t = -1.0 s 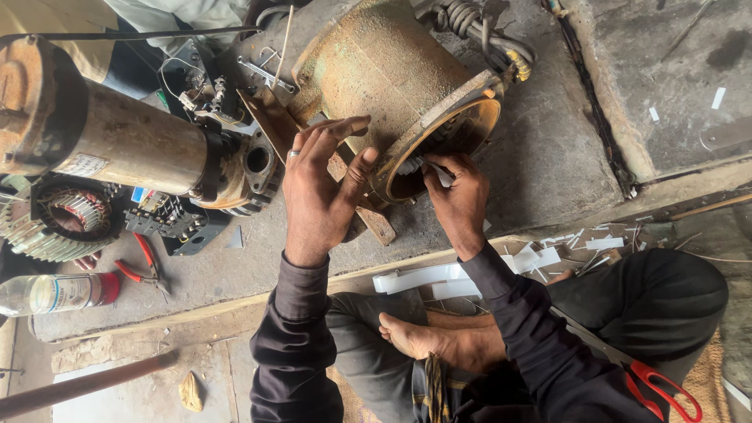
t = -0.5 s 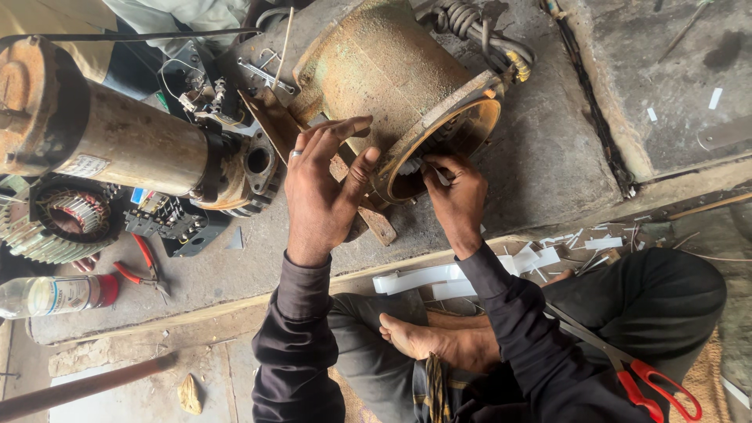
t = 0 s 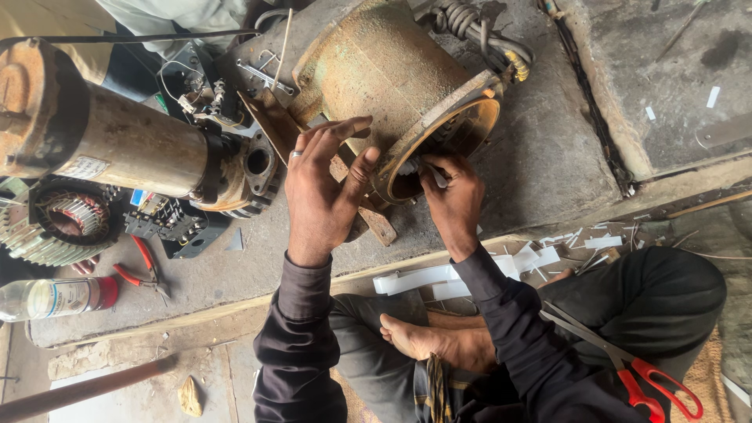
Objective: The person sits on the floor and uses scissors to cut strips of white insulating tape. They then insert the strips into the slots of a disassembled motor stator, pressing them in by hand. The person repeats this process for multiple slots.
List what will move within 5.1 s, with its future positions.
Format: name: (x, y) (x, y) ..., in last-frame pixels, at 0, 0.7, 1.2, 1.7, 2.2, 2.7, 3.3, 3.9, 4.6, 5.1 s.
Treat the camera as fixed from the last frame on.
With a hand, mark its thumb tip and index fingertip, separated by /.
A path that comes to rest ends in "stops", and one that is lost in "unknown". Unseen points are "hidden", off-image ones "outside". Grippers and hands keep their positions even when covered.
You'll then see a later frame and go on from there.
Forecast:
white insulating strip: (438, 177) (431, 175) (432, 176) (447, 195) (442, 193) (432, 196) (430, 197) (468, 173) (440, 174) (434, 172)
left hand: (381, 153)/(364, 124) (380, 153)/(365, 123) (379, 152)/(365, 124) (384, 155)/(369, 125) (417, 216)/(415, 150) (414, 217)/(418, 162) (412, 206)/(410, 172) (409, 189)/(401, 154) (407, 189)/(396, 156) (405, 190)/(394, 159)
right hand: (424, 167)/(425, 153) (421, 174)/(429, 144) (418, 175)/(425, 140) (445, 211)/(453, 176) (444, 214)/(448, 189) (433, 216)/(425, 193) (418, 204)/(428, 174) (454, 173)/(461, 157) (428, 162)/(428, 153) (426, 161)/(424, 154)

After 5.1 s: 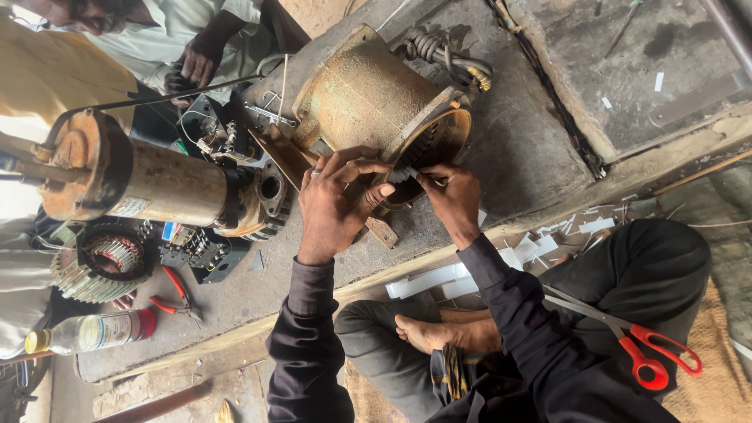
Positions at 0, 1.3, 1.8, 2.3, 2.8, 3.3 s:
right hand: (416, 169)/(413, 163) (413, 169)/(414, 161) (409, 167)/(410, 159) (409, 179)/(412, 151) (416, 192)/(423, 164) (411, 184)/(417, 167)

